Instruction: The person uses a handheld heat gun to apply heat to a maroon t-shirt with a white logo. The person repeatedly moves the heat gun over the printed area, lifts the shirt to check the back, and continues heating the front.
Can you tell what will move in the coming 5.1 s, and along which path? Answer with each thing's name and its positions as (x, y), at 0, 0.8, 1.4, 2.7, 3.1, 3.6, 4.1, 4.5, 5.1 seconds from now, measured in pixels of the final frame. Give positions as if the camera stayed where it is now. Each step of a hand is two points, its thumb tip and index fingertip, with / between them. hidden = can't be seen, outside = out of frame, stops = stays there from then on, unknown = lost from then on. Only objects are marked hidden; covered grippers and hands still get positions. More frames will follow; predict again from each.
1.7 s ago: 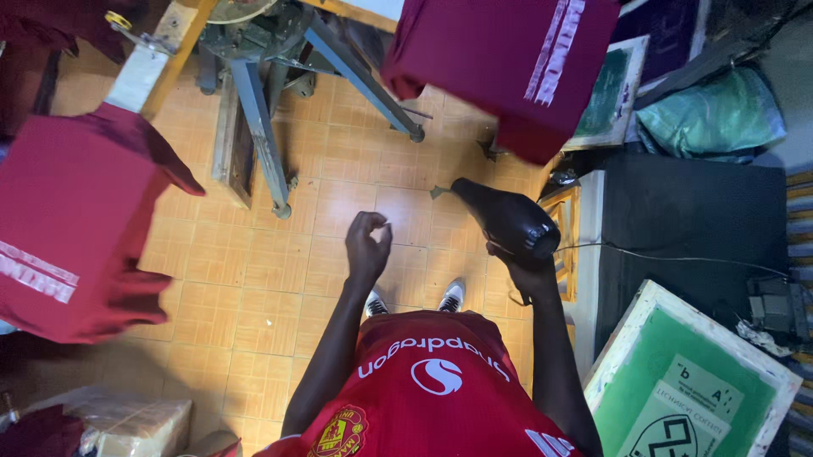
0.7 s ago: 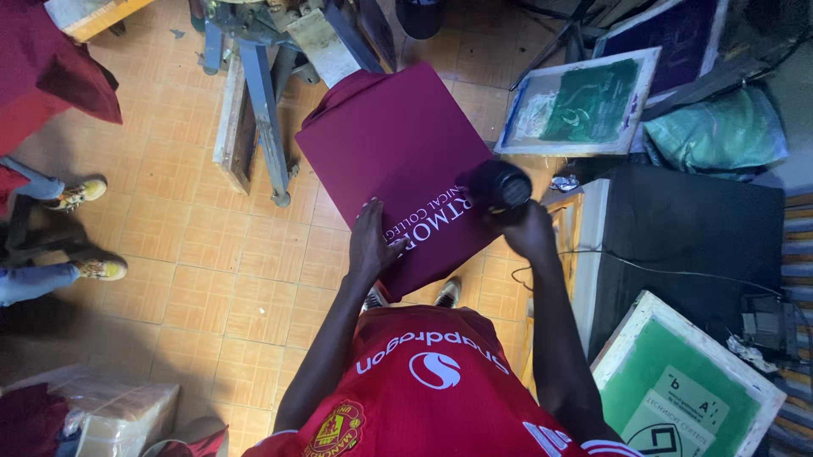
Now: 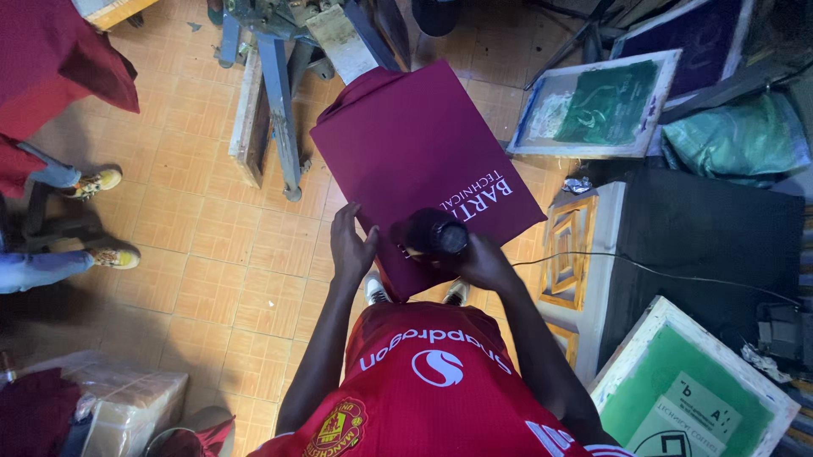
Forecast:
black hair dryer (heat gun): (433, 237) (543, 198) (445, 240) (519, 225) (444, 258) (496, 192) (487, 205) (422, 245) (538, 192)
left hand: (376, 231)/(360, 206) (407, 266)/(366, 203) (388, 263)/(356, 217) (370, 237)/(360, 243) (364, 236)/(355, 243) (361, 243)/(353, 256) (364, 237)/(356, 247) (367, 237)/(358, 246) (369, 239)/(364, 227)
right hand: (436, 269)/(449, 254) (531, 228)/(537, 233) (456, 268)/(461, 260) (508, 252)/(523, 246) (442, 285)/(454, 266) (491, 223)/(507, 207) (488, 234)/(493, 222) (439, 276)/(444, 258) (527, 220)/(538, 214)

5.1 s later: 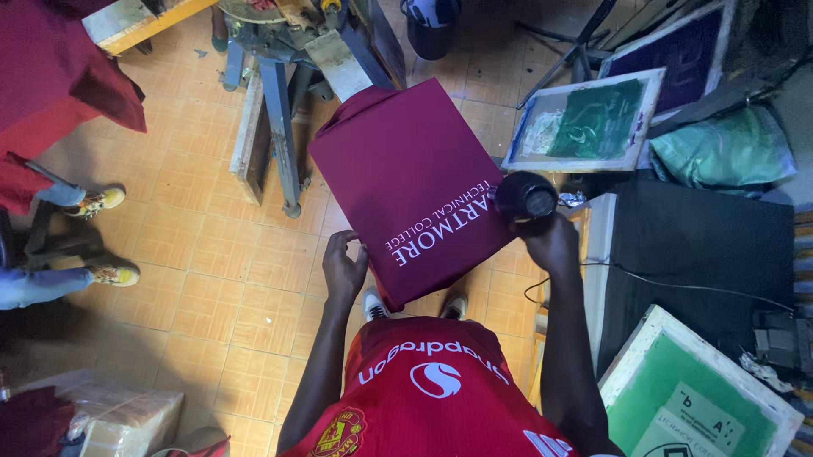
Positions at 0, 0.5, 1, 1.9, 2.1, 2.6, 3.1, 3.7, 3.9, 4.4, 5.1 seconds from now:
black hair dryer (heat gun): (525, 199) (424, 265) (503, 217) (426, 245) (467, 214) (483, 231) (503, 214) (507, 236) (466, 257) (445, 233) (506, 218)
left hand: (363, 247)/(358, 235) (365, 240)/(361, 229) (355, 244)/(351, 233) (352, 244)/(349, 232) (352, 243)/(349, 233) (360, 237)/(358, 225) (359, 242)/(354, 229) (355, 243)/(350, 231) stops
right hand: (515, 226)/(526, 221) (428, 292)/(437, 275) (500, 245)/(516, 239) (440, 270)/(443, 248) (483, 244)/(484, 239) (480, 256)/(492, 250) (512, 240)/(518, 236) (484, 254)/(507, 257) (468, 281)/(480, 276) (455, 267)/(459, 252) (500, 248)/(510, 243)

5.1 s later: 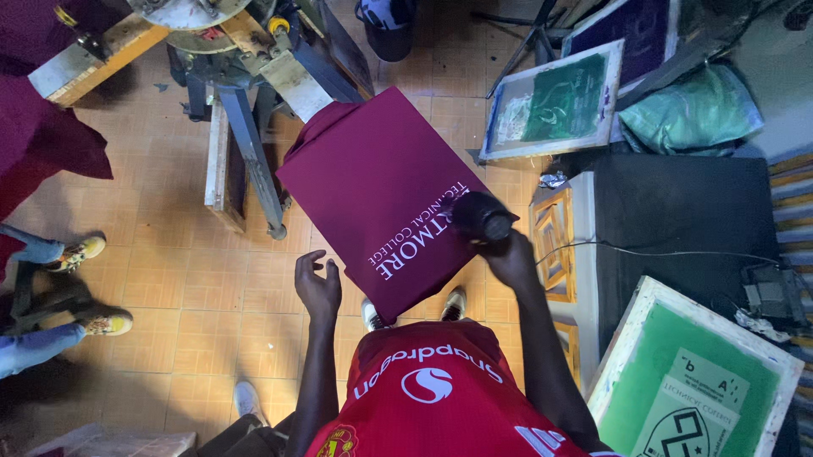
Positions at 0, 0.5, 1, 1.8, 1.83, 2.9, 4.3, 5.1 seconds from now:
black hair dryer (heat gun): (480, 217) (446, 229) (499, 222) (552, 222) (554, 221) (534, 149) (518, 167) (457, 223)
maroon t-shirt with white logo: (389, 199) (359, 218) (239, 269) (52, 151) stops
maroon t-shirt with white logo: hidden hidden hidden (491, 64) (491, 64) (421, 163) (404, 183) (404, 183)
left hand: (329, 263)/(324, 253) (332, 263)/(327, 254) (356, 255)/(355, 247) (403, 237)/(403, 227) (404, 236)/(405, 226) (399, 257)/(379, 230) (406, 256)/(371, 228) (369, 248)/(361, 236)
right hand: (478, 248)/(488, 240) (455, 254)/(464, 247) (464, 248)/(471, 243) (516, 238)/(516, 236) (517, 236)/(517, 235) (522, 173)/(536, 170) (511, 190)/(522, 182) (475, 250)/(474, 236)

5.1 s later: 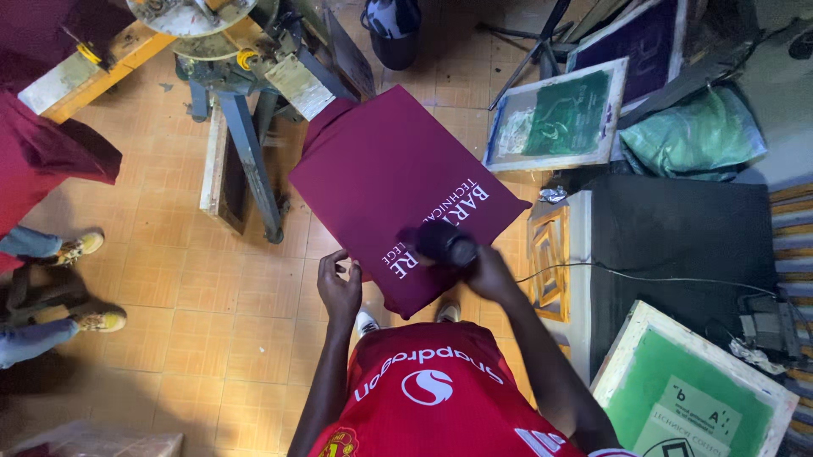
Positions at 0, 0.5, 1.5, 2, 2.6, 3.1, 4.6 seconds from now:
black hair dryer (heat gun): (445, 244) (508, 209) (488, 218) (464, 262) (420, 287) (503, 220) (475, 243)
left hand: (355, 265)/(346, 253) (350, 273)/(344, 265) (329, 282)/(324, 281) (331, 282)/(327, 275) (329, 281)/(323, 272) (345, 285)/(336, 268) (345, 264)/(343, 251)
right hand: (461, 272)/(461, 257) (498, 232)/(512, 229) (476, 252)/(488, 249) (451, 290)/(474, 278) (427, 311)/(438, 300) (487, 241)/(507, 239) (468, 259)/(483, 265)

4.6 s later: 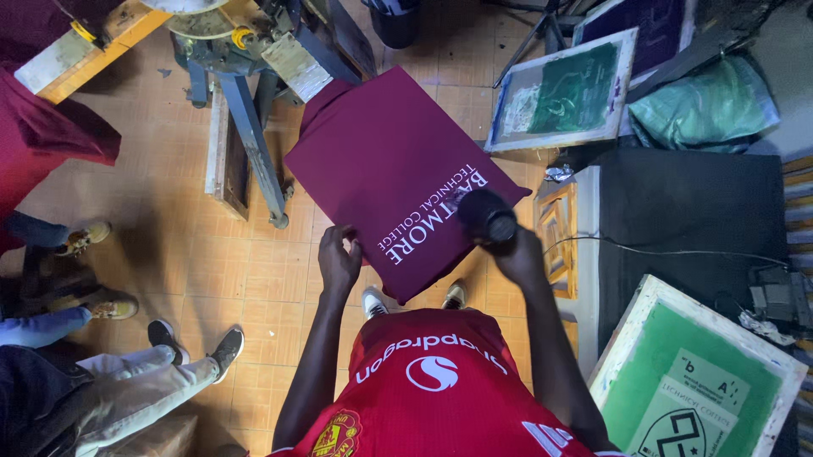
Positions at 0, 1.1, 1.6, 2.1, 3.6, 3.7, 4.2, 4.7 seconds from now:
black hair dryer (heat gun): (485, 217) (437, 250) (492, 214) (442, 255) (507, 184) (520, 168) (456, 217) (428, 229)
maroon t-shirt with white logo: (399, 179) (399, 179) (385, 190) (284, 244) (31, 146) stops
maroon t-shirt with white logo: hidden hidden hidden hidden (405, 173) (402, 177) (388, 191) (388, 191)
left hand: (354, 242)/(353, 228) (355, 230)/(352, 220) (361, 250)/(355, 238) (343, 242)/(342, 231) (416, 249)/(391, 214) (407, 254)/(377, 219) (359, 244)/(340, 226) (349, 257)/(338, 242)
right hand: (479, 233)/(494, 239) (449, 273)/(451, 271) (487, 237)/(502, 229) (454, 269)/(460, 258) (500, 211)/(507, 200) (509, 193)/(518, 185) (468, 244)/(471, 239) (445, 255)/(446, 247)

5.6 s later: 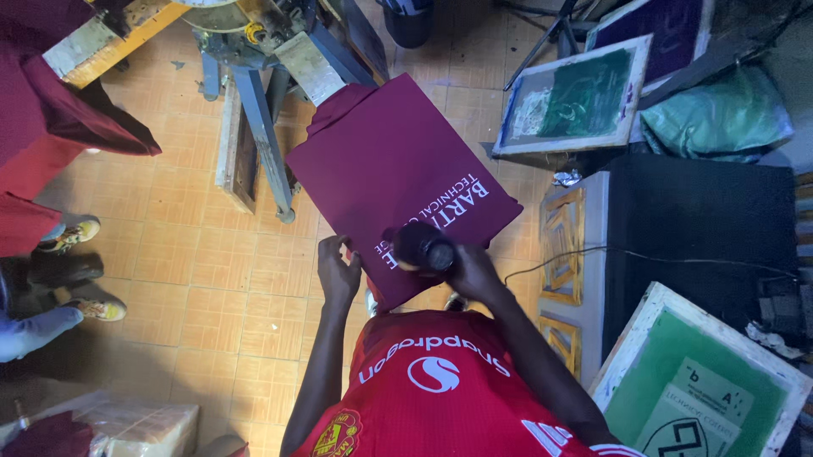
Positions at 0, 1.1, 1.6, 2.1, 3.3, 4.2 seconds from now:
black hair dryer (heat gun): (423, 248) (430, 274) (450, 243) (476, 252) (482, 246) (487, 207)
left hand: (355, 255)/(346, 237) (350, 258)/(344, 239) (333, 264)/(333, 263) (345, 259)/(343, 246) (345, 268)/(340, 255) (334, 271)/(333, 262)
right hand: (437, 269)/(444, 261) (440, 296)/(449, 283) (460, 270)/(466, 264) (471, 270)/(482, 268) (474, 266)/(491, 261) (488, 230)/(500, 230)

